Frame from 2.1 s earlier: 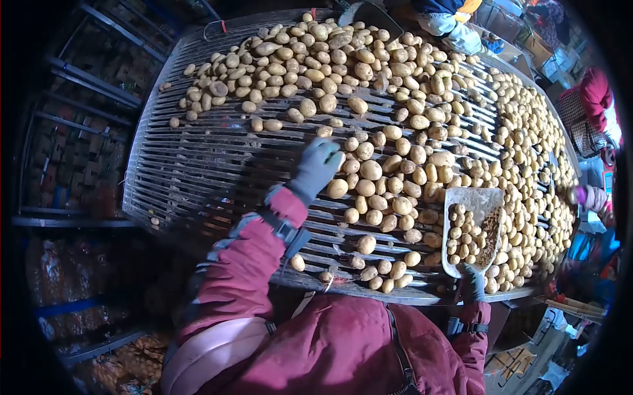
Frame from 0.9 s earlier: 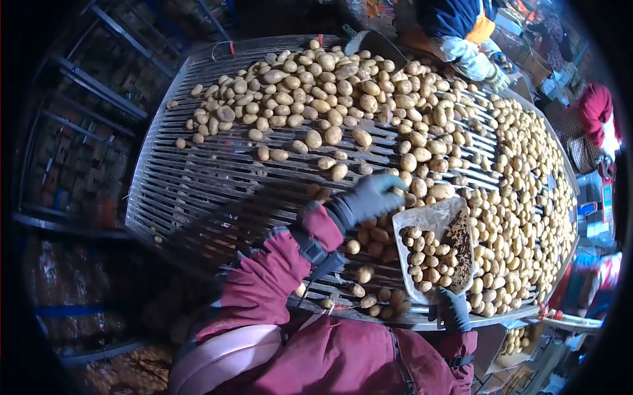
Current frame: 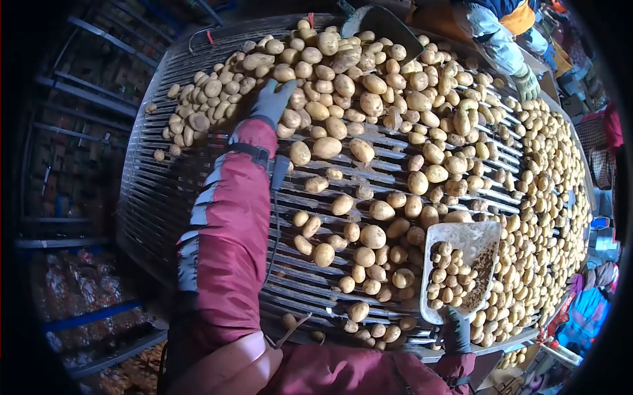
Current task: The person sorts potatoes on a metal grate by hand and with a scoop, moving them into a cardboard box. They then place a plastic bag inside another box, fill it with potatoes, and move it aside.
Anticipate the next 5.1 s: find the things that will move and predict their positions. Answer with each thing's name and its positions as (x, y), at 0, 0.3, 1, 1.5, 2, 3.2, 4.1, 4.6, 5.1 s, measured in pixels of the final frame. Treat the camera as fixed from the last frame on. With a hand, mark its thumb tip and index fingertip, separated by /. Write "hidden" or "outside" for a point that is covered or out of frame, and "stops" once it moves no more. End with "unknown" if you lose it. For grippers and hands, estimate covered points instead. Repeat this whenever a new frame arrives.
white plastic scoop: (459, 267) (462, 266) (464, 266) (463, 265) (464, 263) (467, 321) (500, 363) outside outside
bunch of small potatoes: (450, 276) (453, 276) (454, 274) (453, 273) (456, 270) (460, 326) (491, 366) outside outside
small yellow potato: hidden hidden hidden hidden hidden hidden (489, 334) outside hidden
left hand: (297, 83)/(280, 79) (370, 89)/(354, 73) (328, 134)/(316, 114) (379, 212)/(389, 178) (379, 324)/(392, 308) (420, 151)/(424, 136) (486, 339)/(492, 331) outside (482, 353)/(500, 351)
right hand: (447, 312)/(439, 315) (446, 313)/(441, 311) (445, 316)/(440, 310) (447, 311)/(438, 309) (452, 305)/(444, 310) (450, 353)/(451, 342) (474, 384)/(468, 378) outside outside

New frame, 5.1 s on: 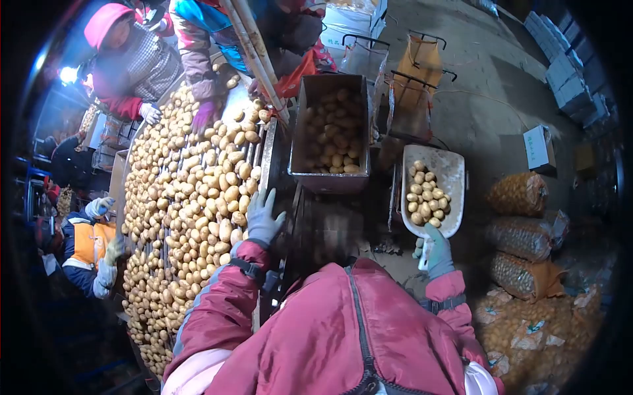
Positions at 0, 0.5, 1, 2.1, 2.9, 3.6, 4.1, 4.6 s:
white plastic scoop: (433, 190) (397, 137) (390, 68) (348, 79) (180, 275) outside outside outside
bunch of small potatoes: (426, 195) (404, 147) (398, 83) hidden hidden hidden hidden hidden
left hand: (286, 218)/(279, 191) (282, 226)/(275, 202) (282, 226)/(274, 202) (284, 228)/(277, 210) (235, 273)/(241, 266) (242, 384)/(245, 385) (209, 311)/(205, 322) (193, 323)/(186, 327)
right hand: (430, 224)/(423, 231) (410, 168)/(405, 178) (399, 94)/(397, 102) (375, 125)/(377, 127) (248, 267)/(254, 267) (233, 283)/(237, 286) (239, 271)/(242, 269) (247, 252)/(265, 269)

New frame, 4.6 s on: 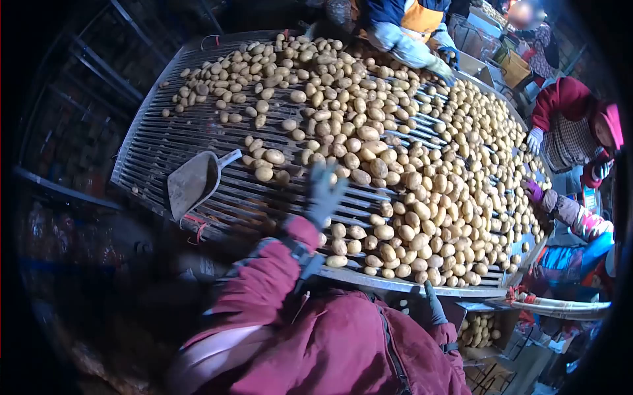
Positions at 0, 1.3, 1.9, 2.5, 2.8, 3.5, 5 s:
left hand: (345, 183)/(337, 166) (378, 152)/(376, 137) (368, 172)/(364, 158) (374, 222)/(365, 201) (432, 242)/(447, 221) (439, 233)/(448, 213) (436, 231)/(447, 212)
right hand: (427, 281)/(406, 294) (427, 282)/(414, 286) (428, 281)/(415, 286) (426, 279)/(417, 286) (439, 304)/(430, 302) (504, 344)/(503, 342) (467, 321)/(471, 320)

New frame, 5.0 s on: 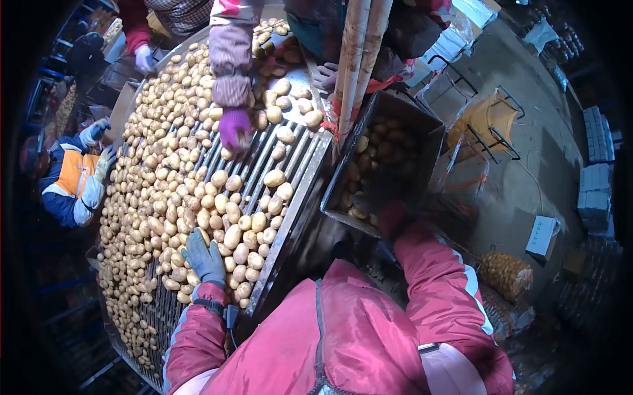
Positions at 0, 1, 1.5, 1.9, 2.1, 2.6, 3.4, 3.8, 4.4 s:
brownish oval potato: hidden (267, 184) (262, 183) (259, 236) (257, 258) (259, 272) (325, 232) (352, 220) hidden
left hand: (214, 244)/(196, 230) (225, 242)/(208, 228) (190, 272)/(173, 268) (196, 259)/(183, 250) (208, 275)/(199, 267) (185, 271)/(175, 267) (233, 219)/(225, 205) (226, 220)/(220, 209) (162, 237)/(150, 230)
right hand: (359, 191)/(364, 181) (270, 198)/(270, 192) (254, 173)/(258, 176) (246, 226)/(248, 229) (246, 247)/(239, 251) (246, 259)/(243, 266) (316, 215)/(310, 213) (347, 200)/(338, 197) (266, 250)/(264, 248)

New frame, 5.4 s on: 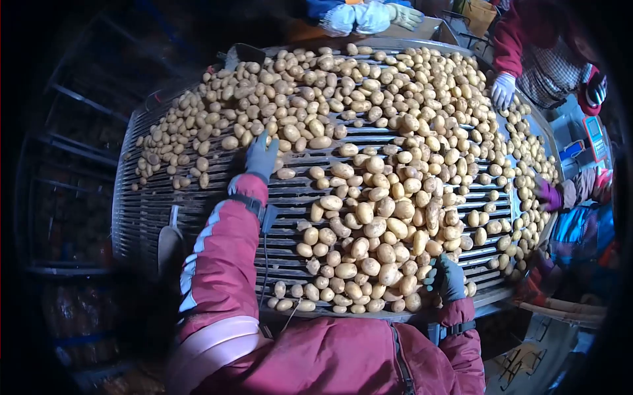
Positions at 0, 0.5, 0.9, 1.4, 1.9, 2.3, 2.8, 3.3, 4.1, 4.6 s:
cardboard box of potatoes: (491, 329) (491, 329) (491, 329) (491, 329) (491, 329) (491, 329) (491, 329) (491, 329) (494, 328) (505, 333)
large pale oval potato: (319, 142) (361, 155) (434, 228) (496, 315) (491, 309) (487, 305) (492, 340) hidden hidden hidden
left hand: (278, 148)/(268, 137) (360, 149)/(363, 140) (440, 216)/(442, 211) (489, 320)/(495, 307) (494, 313)/(507, 294) (489, 307)/(499, 288) (486, 325)/(496, 310) (487, 313)/(488, 309) (466, 312)/(473, 306) (490, 327)/(490, 321)
right hand: (444, 253)/(433, 263) (445, 254)/(433, 262) (448, 266)/(439, 264) (478, 365)/(475, 359) (490, 343)/(487, 334) (488, 313)/(499, 301) (493, 344)/(498, 341) (508, 352)/(509, 346) (517, 341)/(522, 336) (493, 364)/(493, 359)

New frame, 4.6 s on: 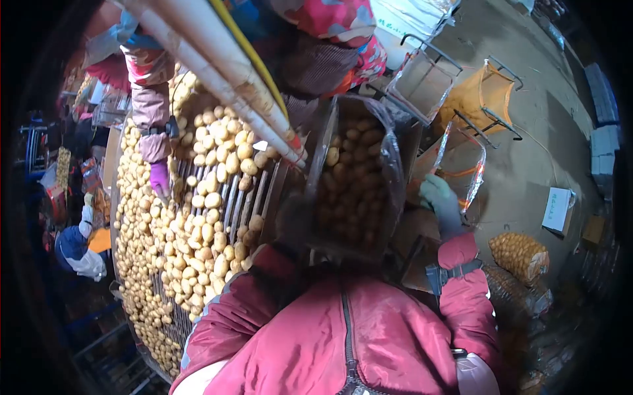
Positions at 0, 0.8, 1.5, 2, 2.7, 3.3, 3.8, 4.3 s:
cardboard box of potatoes: (356, 180) (356, 180) (356, 180) (359, 177) (361, 176) (358, 177) (384, 194) (390, 254)
clear plastic liner bag: (354, 173) (358, 157) (346, 163) (352, 174) (350, 188) (349, 190) (367, 207) (371, 252)
left hand: (318, 207)/(316, 200) (351, 218)/(356, 205) (309, 208)/(303, 201) (307, 210)/(314, 199) (309, 214)/(307, 210) (309, 216)/(306, 216) (318, 229)/(314, 228) (289, 243)/(287, 235)
right hand: (424, 186)/(420, 180) (362, 192)/(361, 187) (375, 109)/(378, 101) (403, 120)/(413, 103) (411, 159)/(405, 152) (406, 152)/(408, 153) (432, 190)/(434, 195) (479, 250)/(472, 265)

